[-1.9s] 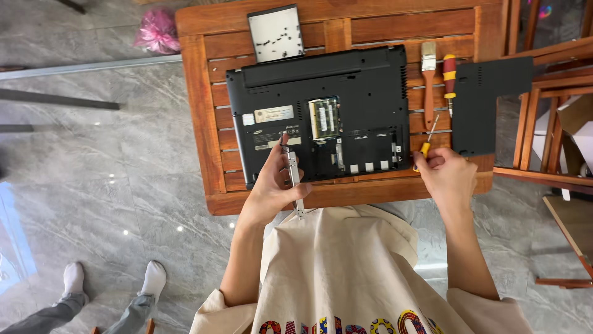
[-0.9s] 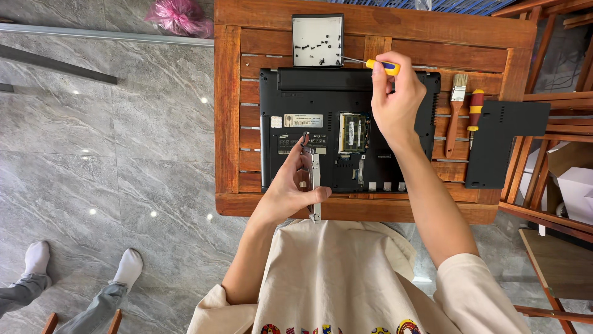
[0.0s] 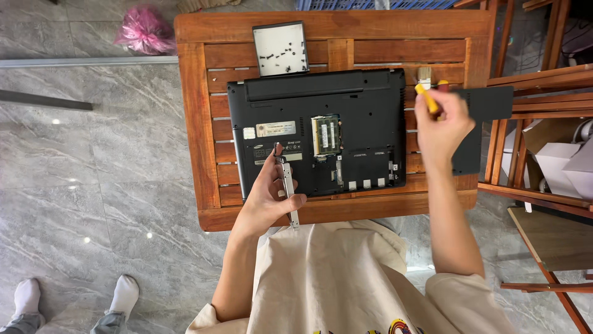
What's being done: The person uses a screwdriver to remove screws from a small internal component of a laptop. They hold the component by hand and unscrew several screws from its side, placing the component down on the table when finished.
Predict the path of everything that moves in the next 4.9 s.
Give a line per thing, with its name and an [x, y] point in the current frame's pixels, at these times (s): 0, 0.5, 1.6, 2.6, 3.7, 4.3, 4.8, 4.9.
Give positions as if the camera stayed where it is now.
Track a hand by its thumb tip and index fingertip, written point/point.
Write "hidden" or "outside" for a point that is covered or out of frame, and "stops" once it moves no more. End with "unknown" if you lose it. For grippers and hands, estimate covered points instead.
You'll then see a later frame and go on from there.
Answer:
silver hard drive in metal caddy: [289, 189] [290, 191] [294, 190] [293, 191] [305, 173] [312, 183] [315, 192] [320, 197]
small yellow and blue screwdriver: [424, 94] [410, 112] stops
red and yellow screwdriver: [444, 86] [444, 86] [324, 71] [322, 68] [374, 134] [373, 155] stops
left hand: [304, 201]/[280, 152] [305, 196]/[284, 146] [305, 200]/[280, 149] [305, 201]/[280, 151] [316, 180]/[292, 130] [327, 194]/[304, 135] [328, 205]/[307, 144] [334, 215]/[314, 150]
right hand: [418, 96]/[424, 94] [438, 92]/[454, 86] [321, 76]/[326, 67] [321, 73]/[324, 64] [390, 141]/[389, 125] [392, 164]/[392, 150] stops

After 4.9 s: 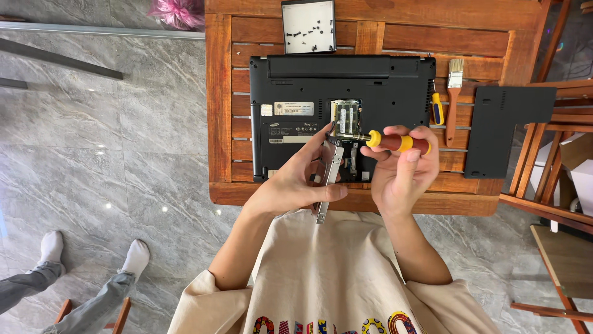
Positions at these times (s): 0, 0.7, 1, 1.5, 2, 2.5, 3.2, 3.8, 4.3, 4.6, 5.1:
silver hard drive in metal caddy: [330, 178] [340, 188] [341, 190] [341, 190] [342, 192] [343, 191] [343, 193] [345, 195] [344, 196] [335, 178] [329, 167]
red and yellow screwdriver: [390, 142] [381, 145] [382, 146] [380, 148] [379, 148] [377, 143] [382, 149] [384, 156] [382, 157] [389, 166] [395, 170]
left hand: [342, 196]/[330, 131] [353, 211]/[347, 141] [356, 214]/[349, 142] [355, 210]/[348, 142] [354, 213]/[351, 145] [365, 209]/[354, 146] [358, 206]/[350, 145] [359, 210]/[351, 144] [359, 212]/[350, 146] [347, 183]/[330, 130] [341, 158]/[333, 128]
right hand: [414, 151]/[412, 136] [408, 154]/[407, 136] [407, 154]/[407, 136] [405, 155]/[404, 139] [404, 157]/[403, 140] [401, 151]/[398, 135] [407, 157]/[403, 143] [406, 163]/[402, 150] [405, 164]/[401, 151] [407, 175]/[408, 161] [410, 179]/[415, 168]

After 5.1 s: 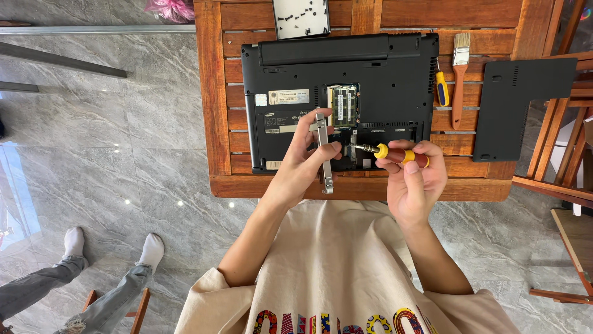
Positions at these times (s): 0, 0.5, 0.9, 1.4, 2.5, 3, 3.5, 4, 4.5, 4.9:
silver hard drive in metal caddy: [324, 154] [327, 154] [336, 162] [342, 170] stops
red and yellow screwdriver: [395, 155] [392, 156] [385, 167] [386, 169] [389, 164] stops
left hand: [335, 144]/[327, 114] [343, 147]/[329, 109] [352, 158]/[336, 113] [357, 169]/[338, 111] [354, 171]/[334, 110] [355, 173]/[338, 115] stops
right hand: [410, 164]/[415, 152] [371, 196]/[409, 156] [343, 218]/[398, 174] [343, 217]/[401, 178] [393, 193]/[405, 170] [402, 174]/[400, 167] [398, 168]/[395, 160] [397, 166]/[394, 158] [399, 168]/[396, 160] [401, 169]/[400, 163]

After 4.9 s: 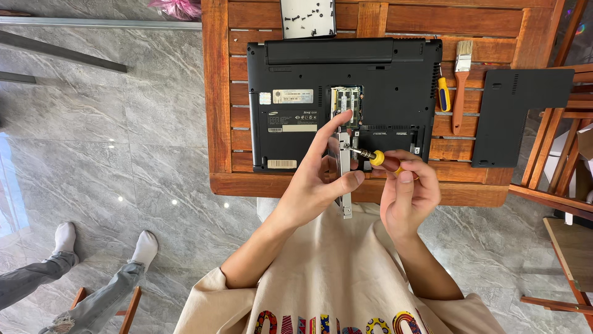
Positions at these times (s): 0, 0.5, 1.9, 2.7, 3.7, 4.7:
silver hard drive in metal caddy: [344, 173] [342, 173] [339, 173] [342, 187] [334, 182] [339, 185]
red and yellow screwdriver: [388, 163] [389, 166] [400, 165] [404, 178] [406, 168] [407, 169]
left hand: [359, 176]/[346, 119] [358, 178]/[350, 123] [342, 154]/[351, 122] [351, 174]/[363, 138] [346, 170]/[355, 138] [347, 169]/[359, 139]
right hand: [404, 172]/[402, 166] [405, 176]/[403, 170] [418, 173]/[418, 163] [425, 183]/[427, 181] [423, 171]/[422, 168] [424, 172]/[427, 164]

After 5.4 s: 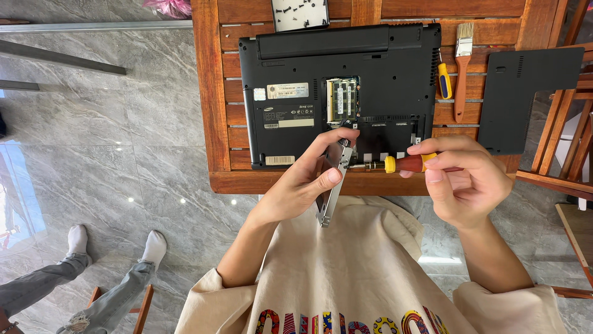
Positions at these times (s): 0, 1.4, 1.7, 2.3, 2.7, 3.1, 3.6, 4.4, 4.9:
silver hard drive in metal caddy: [335, 184] [333, 166] [336, 167] [338, 172] [334, 171] [333, 172] [331, 170] [334, 168] [336, 170]
red and yellow screwdriver: [409, 163] [387, 167] [389, 166] [392, 169] [396, 173] [400, 177] [398, 173] [407, 176] [407, 180]
left hand: [338, 169]/[356, 135] [343, 157]/[334, 116] [347, 161]/[336, 115] [351, 168]/[334, 112] [347, 168]/[332, 113] [345, 169]/[331, 118] [347, 168]/[332, 120] [349, 169]/[336, 121] [352, 171]/[340, 123]
right hand: [428, 166]/[433, 166] [345, 220]/[403, 170] [343, 218]/[406, 171] [345, 218]/[410, 175] [391, 191]/[416, 174] [405, 186]/[413, 174] [404, 172]/[406, 167] [415, 176]/[419, 172] [412, 177]/[414, 179]

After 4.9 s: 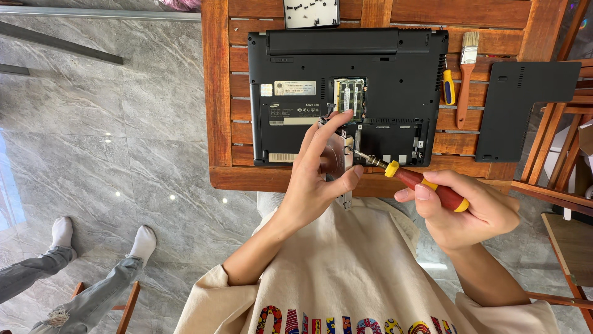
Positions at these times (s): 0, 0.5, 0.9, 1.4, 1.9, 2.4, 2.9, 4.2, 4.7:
silver hard drive in metal caddy: [344, 167] [345, 169] [343, 172] [346, 176] [344, 177] [340, 181] [342, 178] [340, 201] [365, 203]
red and yellow screwdriver: [414, 180] [411, 180] [415, 181] [411, 178] [411, 179] [417, 180] [413, 188] [414, 180] [405, 144]
left hand: [360, 169]/[350, 120] [360, 168]/[350, 119] [357, 169]/[351, 118] [360, 173]/[357, 122] [358, 174]/[356, 122] [345, 185]/[359, 137] [343, 190]/[355, 154] [339, 257]/[353, 157] [366, 265]/[371, 164]
right hand: [419, 177]/[421, 179] [413, 179]/[419, 181] [418, 186]/[425, 180] [414, 182]/[420, 180] [412, 183]/[420, 180] [421, 189]/[428, 180] [420, 195]/[426, 187] [423, 184]/[424, 180] [412, 150]/[418, 145]

